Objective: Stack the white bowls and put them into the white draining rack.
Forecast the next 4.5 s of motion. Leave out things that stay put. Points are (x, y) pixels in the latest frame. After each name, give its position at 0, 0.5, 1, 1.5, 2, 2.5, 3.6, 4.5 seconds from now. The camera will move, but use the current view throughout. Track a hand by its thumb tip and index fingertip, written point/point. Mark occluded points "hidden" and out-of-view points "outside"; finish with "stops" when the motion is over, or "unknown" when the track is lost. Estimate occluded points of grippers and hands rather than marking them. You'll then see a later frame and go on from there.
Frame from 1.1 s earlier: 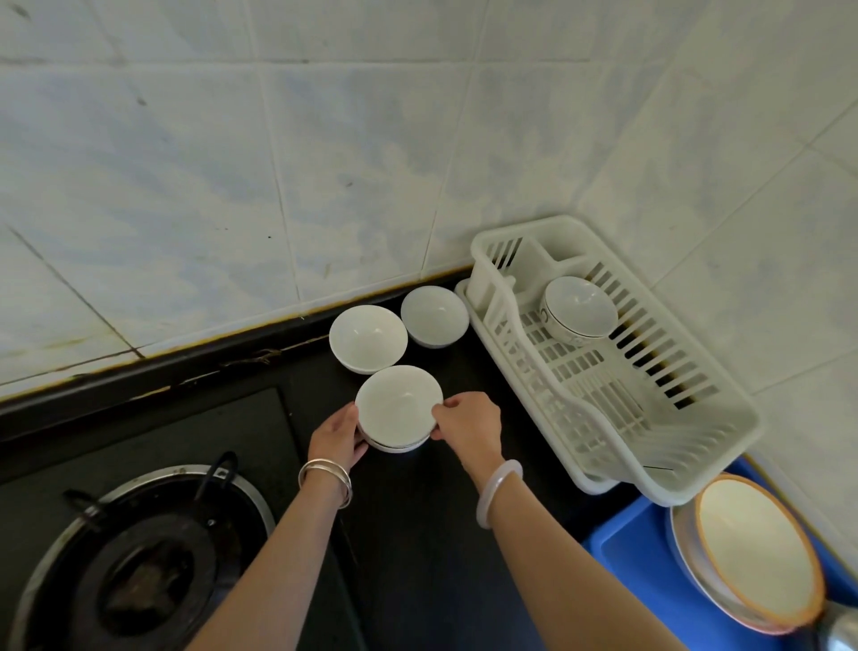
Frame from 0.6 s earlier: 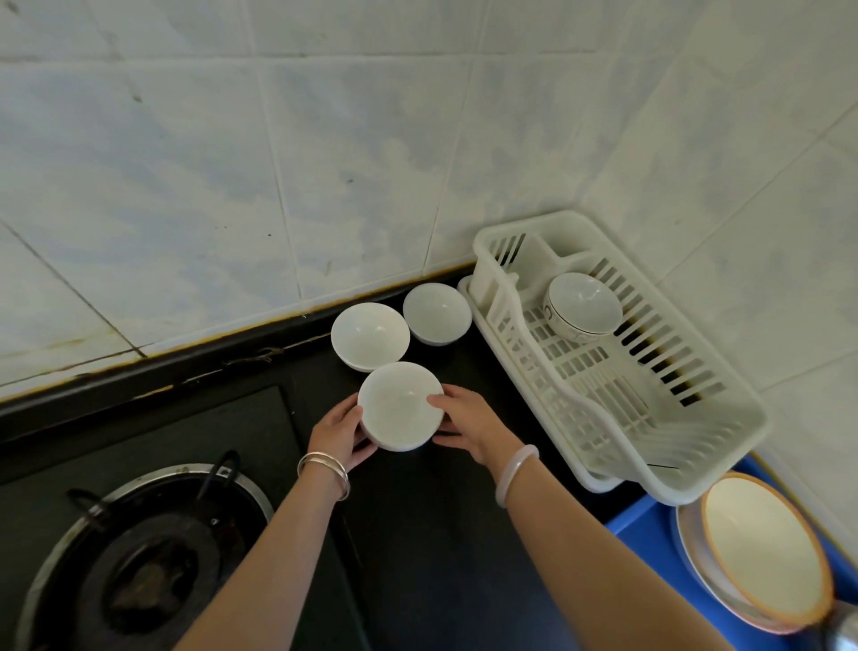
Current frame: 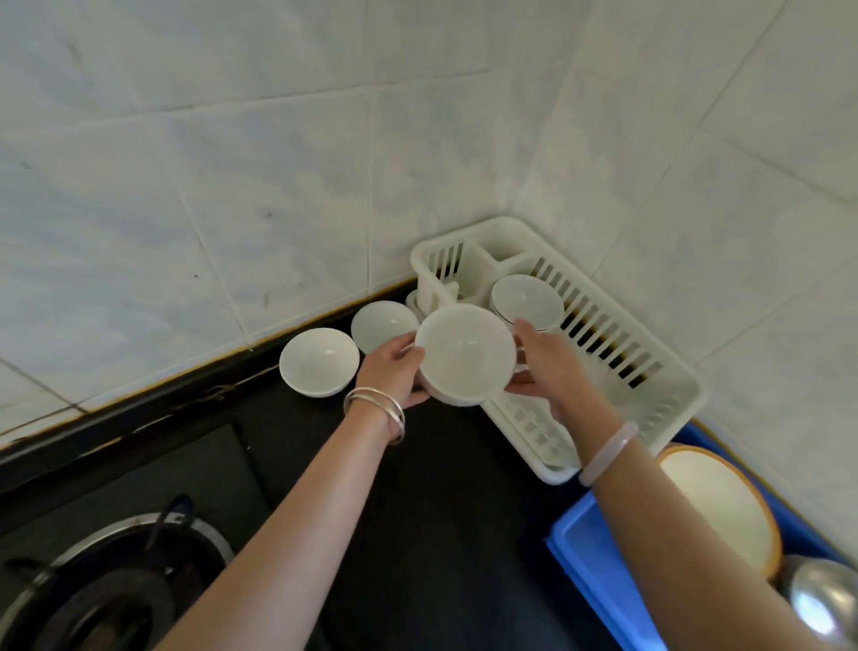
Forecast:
stack of white bowls: (465, 354) (591, 364) (593, 378) (598, 378) stops
white bowl: (319, 362) (319, 362) (319, 362) (319, 362) (319, 362) (319, 364) (318, 376) (342, 362)
small white bowl: (383, 326) (383, 326) (383, 326) (383, 326) (383, 326) (383, 331) (320, 349) (339, 347)
left hand: (421, 350)/(422, 330) (559, 358)/(563, 349) (564, 373)/(566, 363) (567, 365)/(570, 357) (424, 353)/(428, 344) (287, 382)/(273, 361) (275, 376)/(281, 369) (298, 353)/(299, 344)
right hand: (515, 321)/(500, 346) (625, 341)/(618, 358) (617, 349)/(620, 364) (633, 354)/(628, 365) (472, 335)/(457, 347) (403, 345)/(406, 356) (353, 356)/(350, 353) (369, 361)/(371, 342)

